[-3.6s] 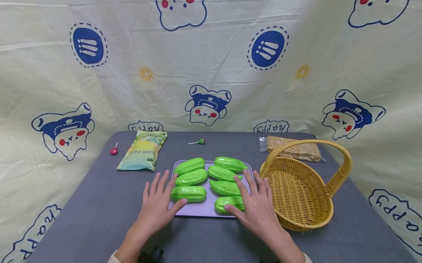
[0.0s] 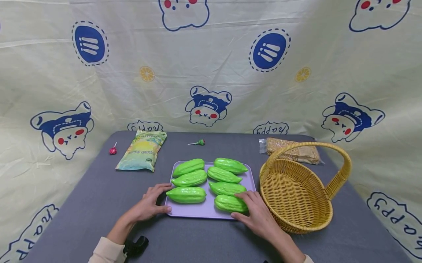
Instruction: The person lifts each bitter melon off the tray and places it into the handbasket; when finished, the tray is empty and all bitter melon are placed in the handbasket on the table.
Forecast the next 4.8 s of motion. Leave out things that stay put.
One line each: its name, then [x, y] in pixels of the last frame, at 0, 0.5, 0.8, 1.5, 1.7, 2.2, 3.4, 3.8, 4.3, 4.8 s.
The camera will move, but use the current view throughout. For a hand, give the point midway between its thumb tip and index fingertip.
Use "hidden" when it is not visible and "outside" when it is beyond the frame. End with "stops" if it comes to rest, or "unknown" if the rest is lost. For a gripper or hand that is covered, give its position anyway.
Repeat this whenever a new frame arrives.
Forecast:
green bitter melon: [231, 204] [231, 204] [231, 205] [230, 207] [229, 206] [229, 207] [263, 197] [279, 196] [290, 192] [293, 184]
right hand: [240, 204] [240, 203] [240, 204] [239, 203] [239, 204] [239, 204] [270, 195] [287, 194] [297, 189] [300, 182]

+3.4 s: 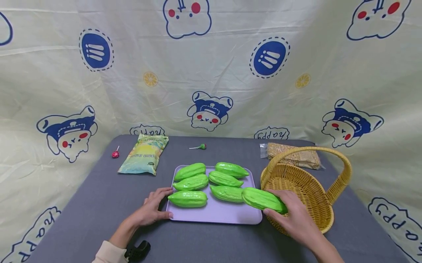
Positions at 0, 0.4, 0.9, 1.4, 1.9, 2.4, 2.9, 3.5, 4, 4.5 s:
green bitter melon: [264, 200] [280, 200] [291, 195] [294, 188] [293, 182] [291, 176] [289, 173] [287, 175] [287, 178] [286, 181]
right hand: [271, 198] [288, 198] [298, 193] [301, 186] [301, 180] [299, 175] [296, 173] [294, 175] [294, 178] [292, 182]

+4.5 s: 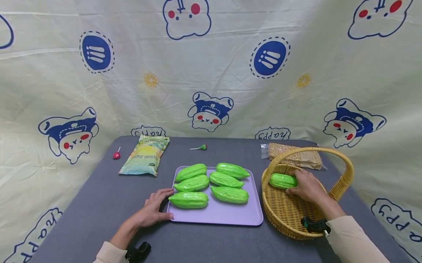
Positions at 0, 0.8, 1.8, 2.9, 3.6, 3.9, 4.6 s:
right hand: [293, 182] [291, 178] [293, 178] [287, 178] [270, 190] [257, 194] [238, 196]

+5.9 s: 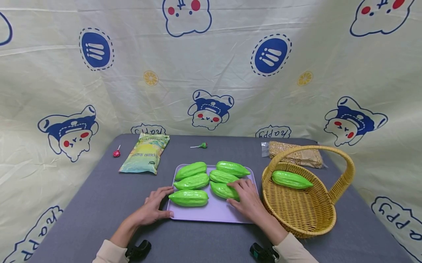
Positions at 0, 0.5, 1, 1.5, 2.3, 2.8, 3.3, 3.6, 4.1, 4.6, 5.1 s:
green bitter melon: [227, 191] [227, 191] [229, 189] [242, 190] [275, 191] [292, 191] [297, 188] [296, 186] [294, 185] [292, 185] [293, 191]
right hand: [234, 191] [235, 191] [238, 191] [251, 191] [285, 192] [300, 192] [304, 186] [302, 184] [302, 182] [299, 182] [298, 188]

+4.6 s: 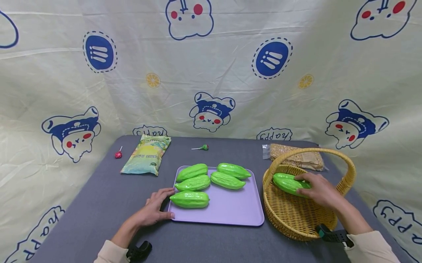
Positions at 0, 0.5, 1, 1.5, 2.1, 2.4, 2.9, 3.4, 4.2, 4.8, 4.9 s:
green bitter melon: [293, 187] [294, 193] stops
right hand: [300, 184] [299, 191] [301, 192] [302, 192] [299, 193] [298, 194] [298, 193] [299, 192] [299, 190] [295, 185] [294, 185]

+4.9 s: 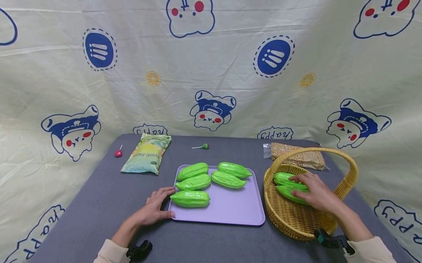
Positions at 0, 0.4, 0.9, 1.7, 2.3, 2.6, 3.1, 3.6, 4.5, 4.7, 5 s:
right hand: [295, 185] [291, 184] [285, 186] [256, 196] [235, 203] [228, 204] [218, 205] [208, 204] [199, 200] stops

